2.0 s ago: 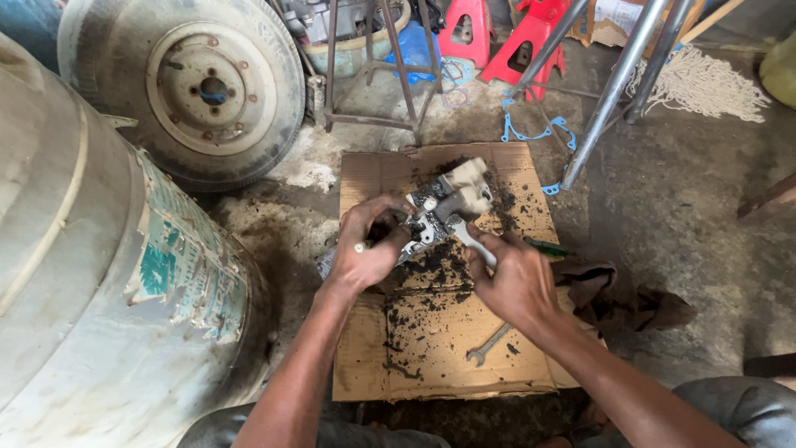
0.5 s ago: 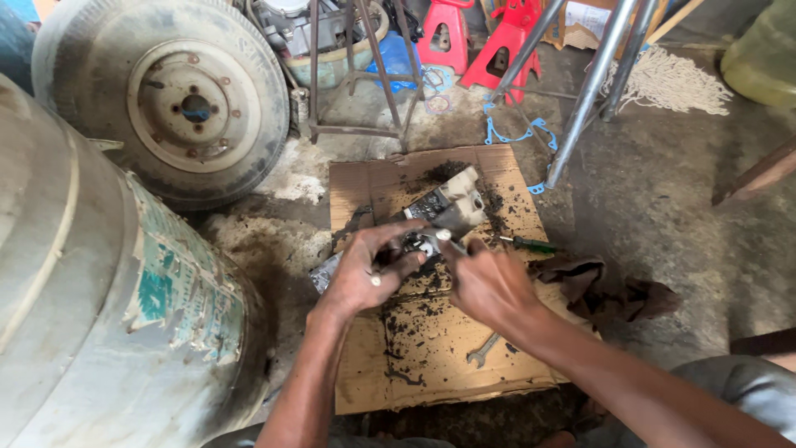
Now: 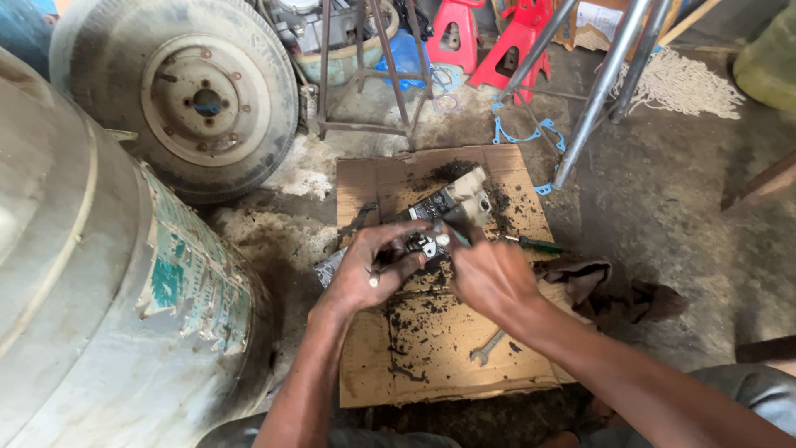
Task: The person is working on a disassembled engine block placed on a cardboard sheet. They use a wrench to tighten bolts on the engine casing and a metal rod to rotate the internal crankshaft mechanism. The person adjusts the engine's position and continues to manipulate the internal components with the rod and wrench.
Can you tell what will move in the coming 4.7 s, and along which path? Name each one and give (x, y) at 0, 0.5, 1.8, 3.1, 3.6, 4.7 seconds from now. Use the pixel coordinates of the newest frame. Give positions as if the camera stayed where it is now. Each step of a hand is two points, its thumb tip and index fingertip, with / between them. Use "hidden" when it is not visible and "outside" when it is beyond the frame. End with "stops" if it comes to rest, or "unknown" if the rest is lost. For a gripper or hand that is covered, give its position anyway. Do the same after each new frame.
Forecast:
flat silver wrench: (458, 238) (441, 225) (455, 243) (450, 230) (462, 242) (458, 227)
left hand: (427, 255)/(433, 218) (424, 272)/(430, 233) (420, 268)/(426, 235) (411, 268)/(416, 239) (411, 270)/(418, 238) (413, 263)/(420, 233)
right hand: (479, 266)/(472, 249) (466, 254)/(464, 250) (488, 260)/(472, 228) (475, 255)/(453, 222) (479, 254)/(462, 236) (496, 246)/(489, 236)

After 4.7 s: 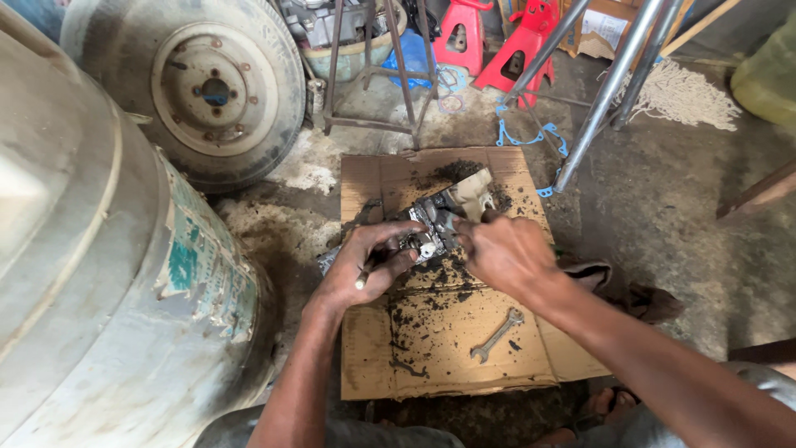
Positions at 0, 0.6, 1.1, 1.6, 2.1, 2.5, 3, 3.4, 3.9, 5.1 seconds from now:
greasy metal engine casing: (423, 228) (420, 230) (415, 236) (414, 228) (403, 229) (412, 228) stops
flat silver wrench: (463, 224) (467, 230) (475, 246) (463, 241) (473, 243) (476, 237) (484, 242) (477, 250) (465, 245) (440, 229)
left hand: (420, 255)/(428, 226) (397, 254)/(408, 229) (351, 212)/(308, 218) (390, 208)/(291, 229) (377, 209)/(306, 214) (388, 207)/(326, 205) (380, 201)/(292, 209) (381, 202)/(298, 205) (385, 206)/(319, 203) (394, 205)/(335, 197)
right hand: (499, 244)/(492, 234) (498, 246)/(468, 235) (496, 262)/(469, 246) (487, 259)/(462, 248) (504, 263)/(465, 246) (506, 259)/(482, 248) (510, 263)/(473, 247) (490, 259)/(475, 249) (488, 258)/(470, 240) (487, 240)/(475, 238)

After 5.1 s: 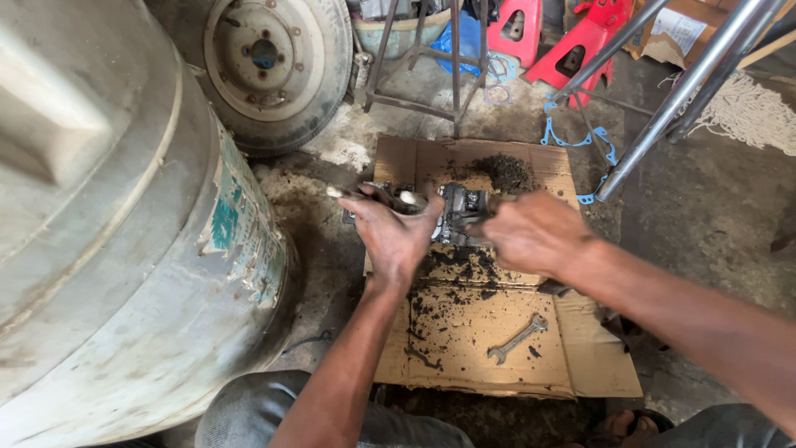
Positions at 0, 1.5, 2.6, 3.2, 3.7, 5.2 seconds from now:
greasy metal engine casing: (445, 214) (465, 211) (452, 213) stops
flat silver wrench: (476, 223) (500, 257) (473, 211) (520, 215) (500, 239) (479, 237)
left hand: (433, 192)/(374, 178) (478, 197)/(406, 188) (446, 200)/(389, 194) (385, 187)/(371, 189) (444, 202)/(368, 189) (454, 199)/(379, 195)
right hand: (525, 240)/(511, 237) (510, 275)/(494, 249) (501, 246)/(483, 218) (521, 226)/(532, 200) (526, 289)/(498, 242) (507, 264)/(506, 265)

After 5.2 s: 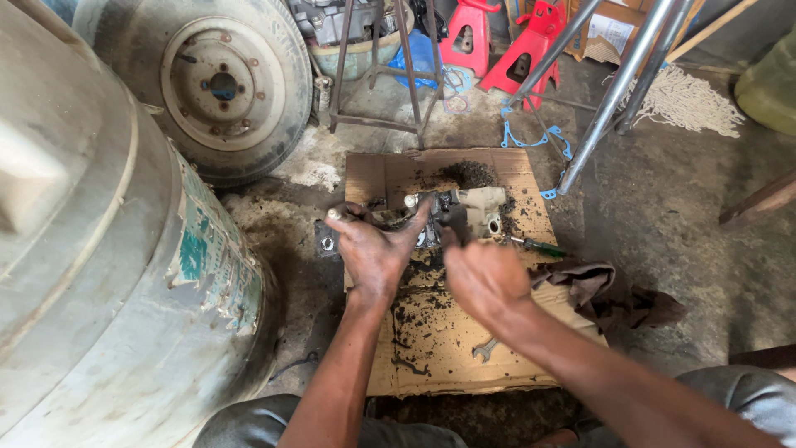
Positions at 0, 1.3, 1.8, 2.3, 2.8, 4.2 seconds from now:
flat silver wrench: (451, 239) (450, 278) (441, 247) (463, 249) (446, 250) (470, 232)
left hand: (422, 205)/(349, 209) (424, 203)/(367, 216) (427, 203)/(356, 204) (426, 206)/(355, 209) (423, 204)/(367, 208) (417, 199)/(362, 208)
right hand: (481, 262)/(481, 263) (476, 288)/(467, 269) (477, 270)/(466, 254) (480, 263)/(469, 239) (476, 276)/(474, 263) (476, 246)/(464, 230)

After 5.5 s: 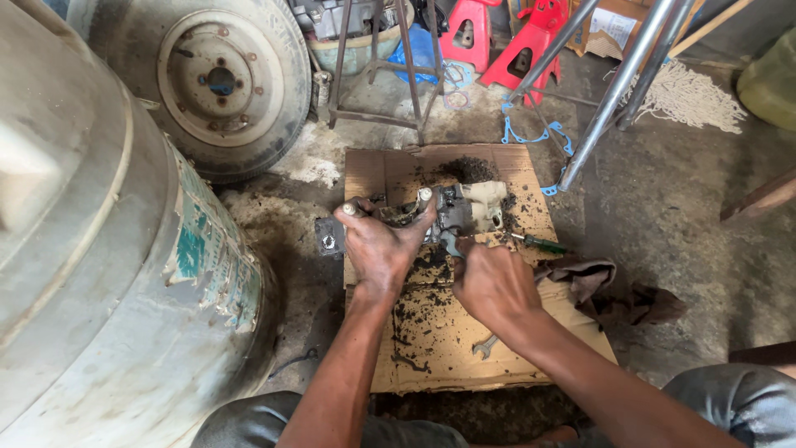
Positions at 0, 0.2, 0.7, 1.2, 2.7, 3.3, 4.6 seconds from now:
flat silver wrench: (454, 248) (446, 226) (444, 236) (442, 238) (438, 232) (481, 232) (456, 239)
left hand: (429, 208)/(353, 207) (430, 209)/(362, 209) (433, 210)/(369, 209) (433, 211)/(361, 206) (424, 223)/(377, 215) (413, 208)/(329, 205) (369, 195)/(348, 199)
right hand: (480, 268)/(476, 254) (471, 251)/(466, 237) (455, 252)/(454, 251) (456, 256)/(454, 255) (460, 230)/(457, 213) (478, 246)/(481, 227) (459, 252)/(458, 238)

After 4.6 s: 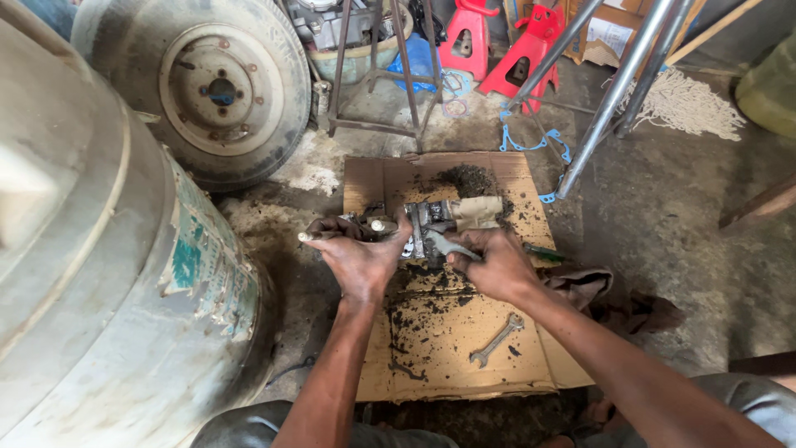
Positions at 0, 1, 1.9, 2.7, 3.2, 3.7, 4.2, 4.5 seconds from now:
flat silver wrench: (453, 246) (451, 238) (459, 257) (477, 249) (462, 234) (481, 190) (458, 176) (464, 159)
left hand: (365, 204)/(344, 207) (417, 209)/(344, 204) (434, 218)/(369, 209) (418, 216)/(369, 212) (421, 216)/(382, 213) (319, 224)/(362, 210) (343, 212)/(367, 212) (368, 213)/(370, 211)
right hand: (456, 260)/(455, 245) (486, 253)/(474, 226) (462, 271)/(479, 292) (513, 272)/(493, 245) (504, 258)/(479, 237) (483, 188)/(483, 181) (479, 126)/(455, 167) (488, 133)/(469, 173)

